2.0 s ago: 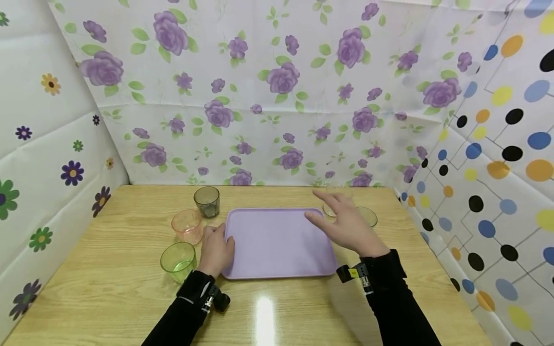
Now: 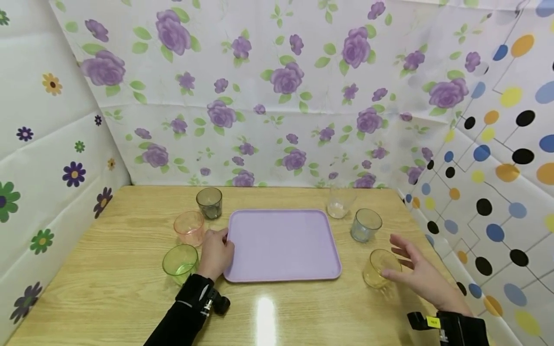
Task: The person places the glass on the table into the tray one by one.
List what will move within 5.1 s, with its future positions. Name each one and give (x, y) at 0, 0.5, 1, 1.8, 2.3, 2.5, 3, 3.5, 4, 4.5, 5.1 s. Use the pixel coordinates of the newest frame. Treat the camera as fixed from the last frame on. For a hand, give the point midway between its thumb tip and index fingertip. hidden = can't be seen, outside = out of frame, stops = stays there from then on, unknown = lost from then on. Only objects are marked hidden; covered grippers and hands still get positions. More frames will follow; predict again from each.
yellow translucent glass: (381, 268) (381, 268) (382, 270) (380, 268) (379, 259) (376, 255) (373, 249) (370, 242) (364, 238) (355, 231) (344, 224)
right hand: (380, 249) (374, 259) (371, 259) (369, 260) (364, 251) (363, 248) (360, 243) (358, 237) (352, 232) (344, 227) (333, 220)

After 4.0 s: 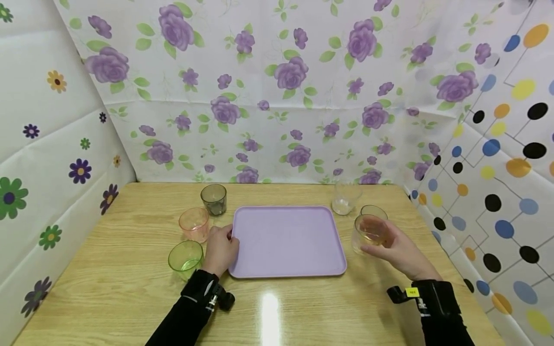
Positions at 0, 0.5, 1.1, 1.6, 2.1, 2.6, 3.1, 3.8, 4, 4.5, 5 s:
yellow translucent glass: (370, 235) (361, 228) (349, 220) (341, 214) (334, 211) (324, 209) (318, 210) (310, 209) (308, 209) (299, 209) (290, 210)
right hand: (357, 229) (349, 223) (338, 217) (330, 211) (324, 207) (314, 206) (308, 207) (302, 205) (300, 205) (291, 205) (282, 206)

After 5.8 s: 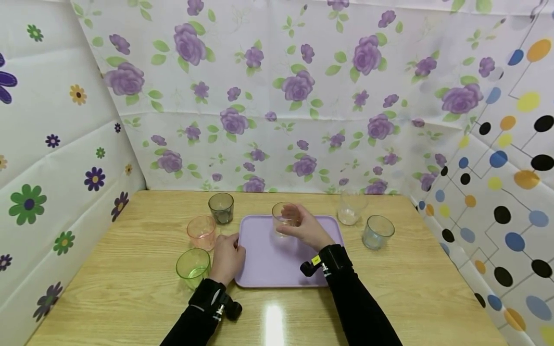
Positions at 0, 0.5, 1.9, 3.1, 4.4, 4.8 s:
yellow translucent glass: (285, 219) (276, 219) (266, 219) (258, 220) stops
right hand: (278, 216) (270, 215) (261, 214) (252, 215) (263, 214) (272, 213)

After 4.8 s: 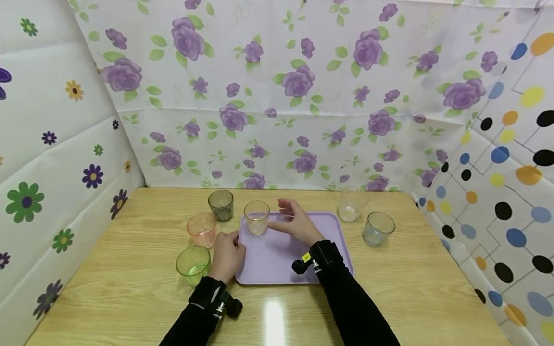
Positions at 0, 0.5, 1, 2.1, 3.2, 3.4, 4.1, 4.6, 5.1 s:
right hand: (272, 211) (283, 206) (294, 203) (328, 194) (368, 197) (374, 198) (379, 206) (374, 214) (371, 218)

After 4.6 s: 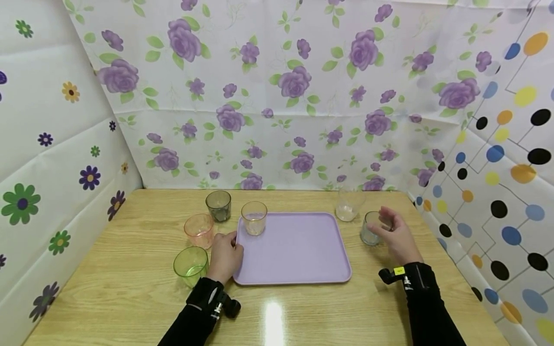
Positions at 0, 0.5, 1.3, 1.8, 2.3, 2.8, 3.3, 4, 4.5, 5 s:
blue-gray translucent glass: (375, 228) (376, 229) (375, 228) (375, 225) (373, 217) (371, 212) (366, 209) (359, 207) (352, 207) (346, 207)
right hand: (371, 214) (368, 217) (366, 219) (367, 216) (364, 209) (362, 205) (357, 203) (349, 200) (342, 200) (336, 201)

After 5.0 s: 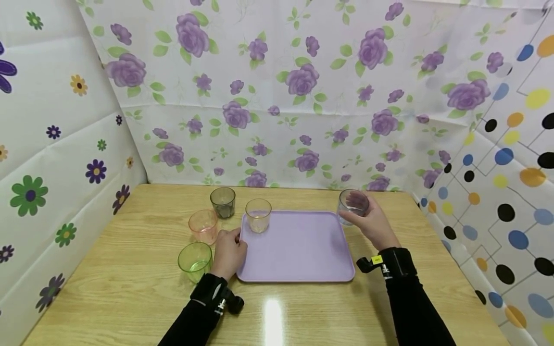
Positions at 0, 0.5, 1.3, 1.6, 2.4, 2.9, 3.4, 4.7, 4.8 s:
blue-gray translucent glass: (352, 207) (347, 208) (333, 207) (330, 208) (319, 209) (314, 209) (311, 210) (302, 211) (301, 211)
right hand: (340, 201) (335, 200) (322, 200) (319, 201) (309, 203) (304, 203) (302, 204) (291, 206) (290, 206)

